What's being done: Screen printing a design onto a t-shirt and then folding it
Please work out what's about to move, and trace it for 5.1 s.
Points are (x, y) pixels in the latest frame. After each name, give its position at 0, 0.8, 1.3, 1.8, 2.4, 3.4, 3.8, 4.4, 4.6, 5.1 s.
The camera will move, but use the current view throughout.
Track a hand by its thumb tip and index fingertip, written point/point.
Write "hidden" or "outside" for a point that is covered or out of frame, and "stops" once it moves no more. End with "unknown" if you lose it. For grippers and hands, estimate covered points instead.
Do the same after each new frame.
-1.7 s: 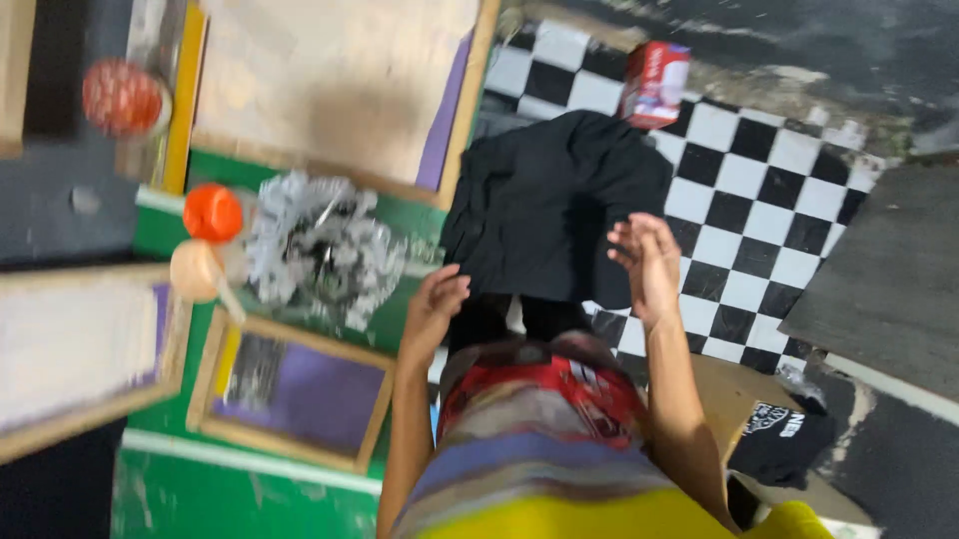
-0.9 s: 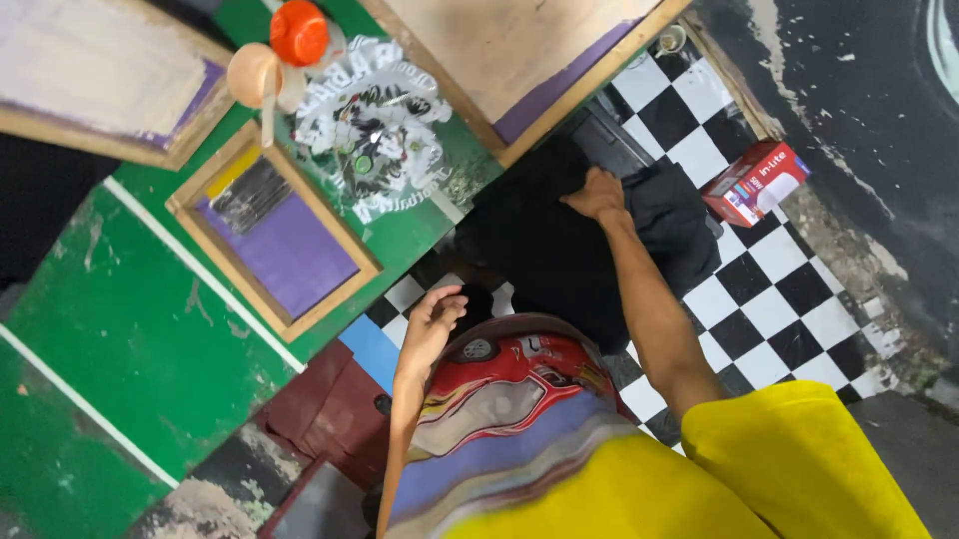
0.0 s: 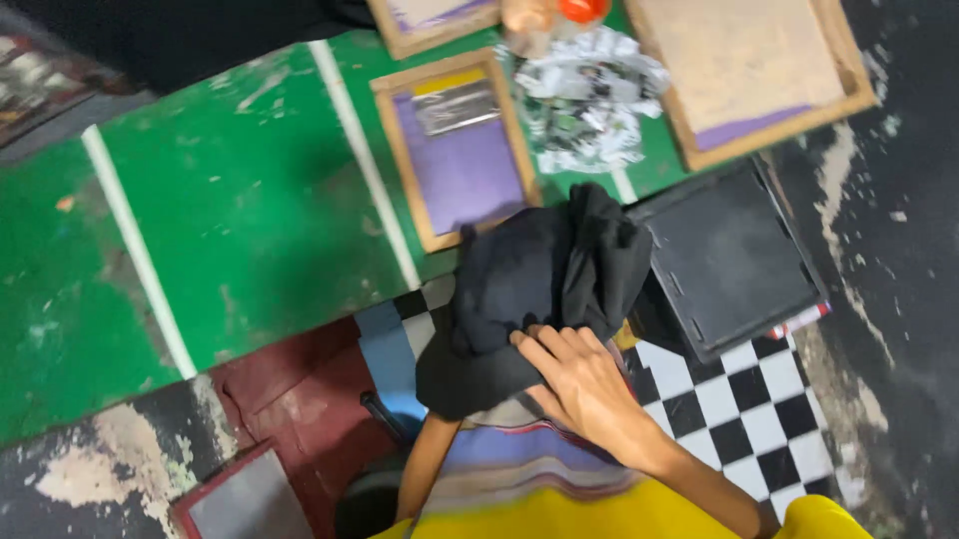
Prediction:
pile of black t-shirts: (532, 292) (253, 338) (52, 331) outside outside outside stops
black t-shirt with white neck label: hidden hidden hidden hidden hidden (201, 315) (247, 309) (208, 300) (185, 306) (7, 343)
left hand: (557, 318)/(566, 322) (294, 352)/(309, 336) (129, 343)/(139, 327) (119, 357)/(125, 344) (100, 299)/(111, 300) (274, 288)/(271, 293) (272, 331)/(287, 330) (227, 297)/(240, 304) (188, 289)/(209, 297) (38, 344)/(31, 308)
right hand: (531, 385)/(513, 338) (276, 391)/(264, 301) (33, 345)/(20, 257) (81, 313)/(70, 287) outside (151, 289)/(163, 279) (186, 282)/(190, 289) (167, 276)/(188, 284) (174, 272)/(186, 279) (10, 346)/(3, 350)

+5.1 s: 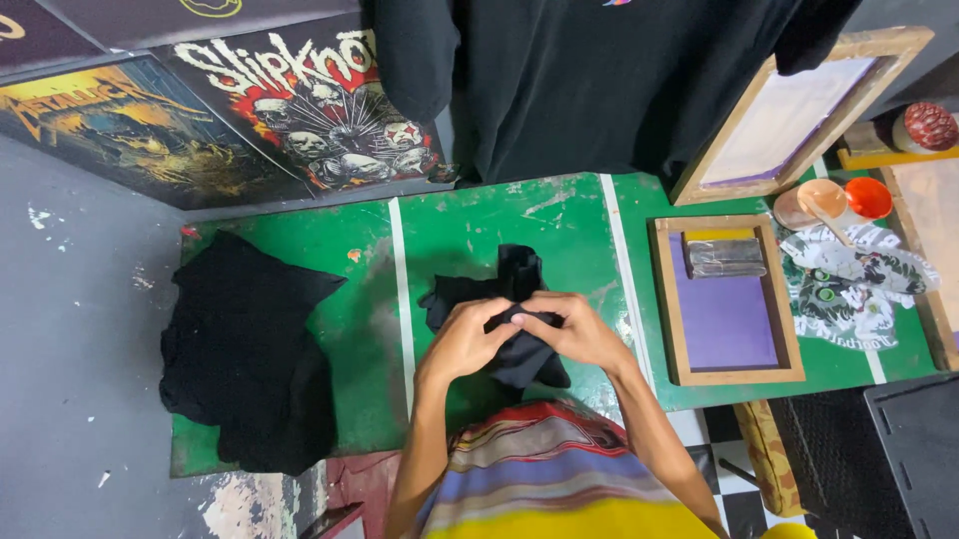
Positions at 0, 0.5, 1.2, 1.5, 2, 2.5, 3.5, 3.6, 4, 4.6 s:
black t-shirt with white neck label: (502, 317) (512, 308) (513, 310) (518, 324) (518, 315) (504, 320) (539, 280) (531, 279) (522, 280) (535, 296)
left hand: (517, 326)/(524, 295) (527, 333)/(527, 329) (532, 343)/(535, 315) (496, 326)/(498, 317) (525, 345)/(523, 325) (484, 302)/(466, 312) (493, 289)/(486, 296) (477, 280)/(478, 292) (483, 298)/(490, 313) (462, 299)/(490, 292)
right hand: (517, 321)/(513, 323) (541, 333)/(552, 341) (543, 344)/(552, 356) (553, 334)/(563, 348) (550, 336)/(554, 347) (536, 332)/(562, 344) (549, 301)/(566, 221) (553, 271)/(561, 227) (579, 236)/(598, 224) (635, 293)/(566, 260)

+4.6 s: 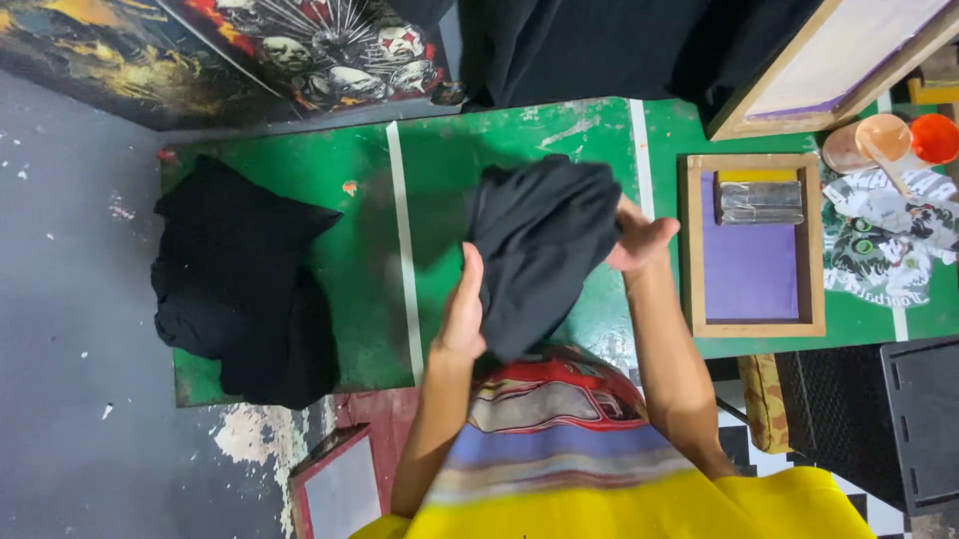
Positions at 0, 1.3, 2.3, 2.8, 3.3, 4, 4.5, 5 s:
left hand: (458, 251)/(489, 242) (465, 275)/(477, 236) (501, 270)/(498, 273) (488, 286)/(470, 262) (544, 304)/(533, 295) (537, 284)/(543, 280) (547, 285)/(548, 256) (539, 290)/(555, 258)
right hand: (649, 246)/(574, 205) (607, 259)/(600, 233) (528, 259)/(556, 244) (578, 254)/(573, 245) (532, 296)/(532, 288) (573, 275)/(572, 270) (570, 262)/(569, 249) (597, 252)/(607, 248)

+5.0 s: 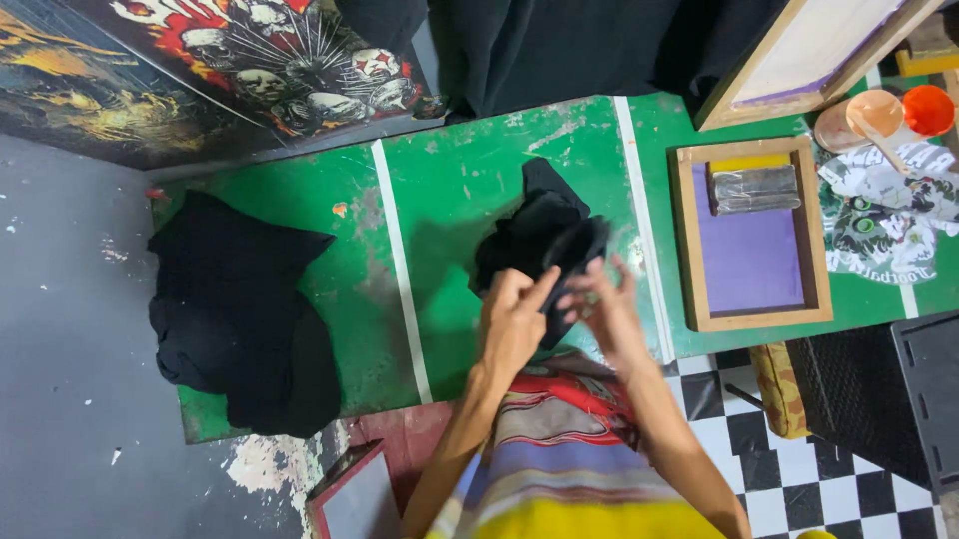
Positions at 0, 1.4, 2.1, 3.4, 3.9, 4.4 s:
black t-shirt with white neck label: (539, 247) (532, 256) (528, 258) (511, 281) stops
left hand: (539, 303)/(553, 271) (501, 277)/(508, 261) (521, 311)/(509, 326) (513, 310)/(507, 320) (509, 310)/(507, 303) (495, 308)/(490, 291)
right hand: (596, 261)/(607, 255) (535, 300)/(532, 302) (543, 345)/(544, 349) (536, 317)/(531, 320) (533, 294)/(534, 296) (528, 288)/(527, 286)

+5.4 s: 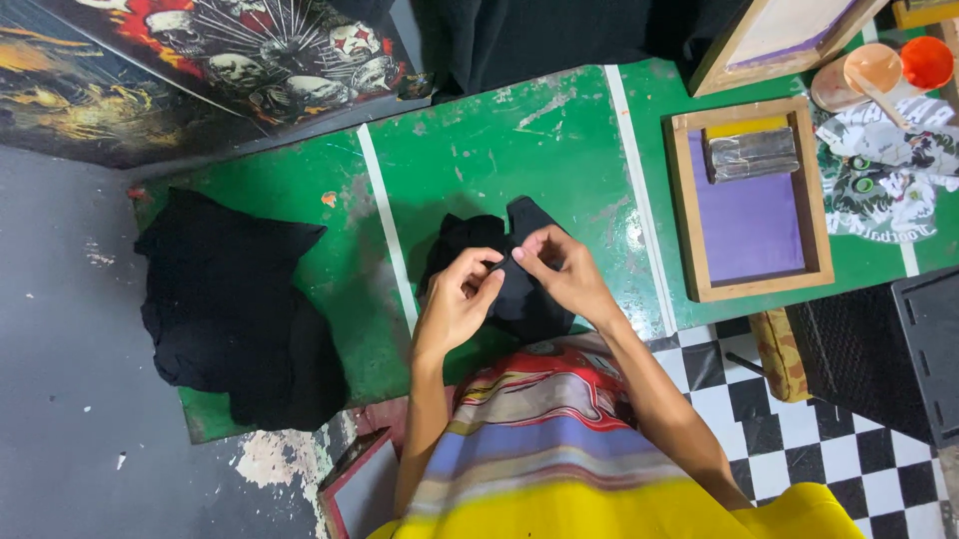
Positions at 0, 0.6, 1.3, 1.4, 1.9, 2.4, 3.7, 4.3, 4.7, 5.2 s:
black t-shirt with white neck label: (502, 269) (499, 272) (495, 275) (498, 274) (515, 255) (495, 255) (511, 265) stops
left hand: (498, 277)/(501, 265) (501, 281)/(497, 256) (418, 231)/(402, 222) (496, 269)/(474, 232) (523, 299)/(519, 255) (529, 301)/(524, 279) (492, 294)/(493, 306) (499, 289)/(494, 275) (515, 291)/(507, 287) (519, 282)/(509, 282)
right hand: (516, 256)/(525, 259) (506, 271)/(504, 267) (534, 284)/(538, 289) (532, 275)/(533, 280) (522, 289)/(527, 289) (533, 289)/(539, 299) (542, 276)/(541, 277) (514, 281)/(502, 266) (510, 289)/(512, 283) (539, 260)/(528, 251)

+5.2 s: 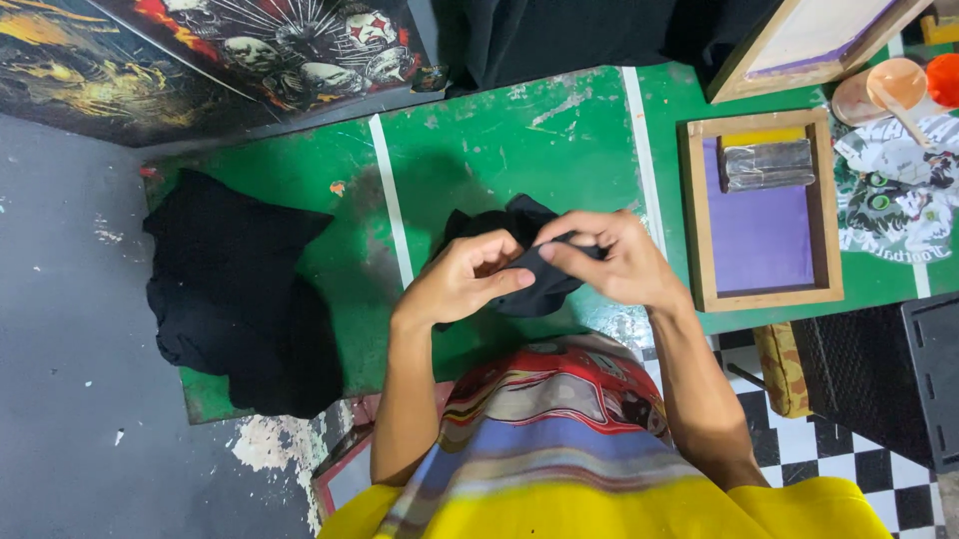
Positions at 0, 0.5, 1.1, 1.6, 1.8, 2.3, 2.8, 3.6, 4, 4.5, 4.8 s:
black t-shirt with white neck label: (517, 258) (517, 255) (584, 204) (533, 252) (533, 257) (529, 253) (559, 254) (487, 255) (499, 266) (494, 259) (482, 257)
left hand: (528, 273)/(518, 273) (494, 259)/(487, 276) (490, 291)/(472, 309) (503, 263)/(493, 274) (497, 269)/(488, 279) (547, 263)/(537, 240) (509, 243)/(512, 225) (530, 305)/(528, 290) (637, 316)/(634, 308) (623, 314)/(622, 312) (581, 323)/(582, 324)
right hand: (550, 251)/(539, 241) (565, 227)/(568, 175) (752, 131)/(759, 125) (569, 227)/(572, 229) (580, 258)/(573, 238) (549, 240)/(551, 219) (688, 277)/(689, 250) (625, 307)/(627, 298) (643, 309)/(637, 303) (642, 297)/(640, 297) (633, 273)/(630, 272)

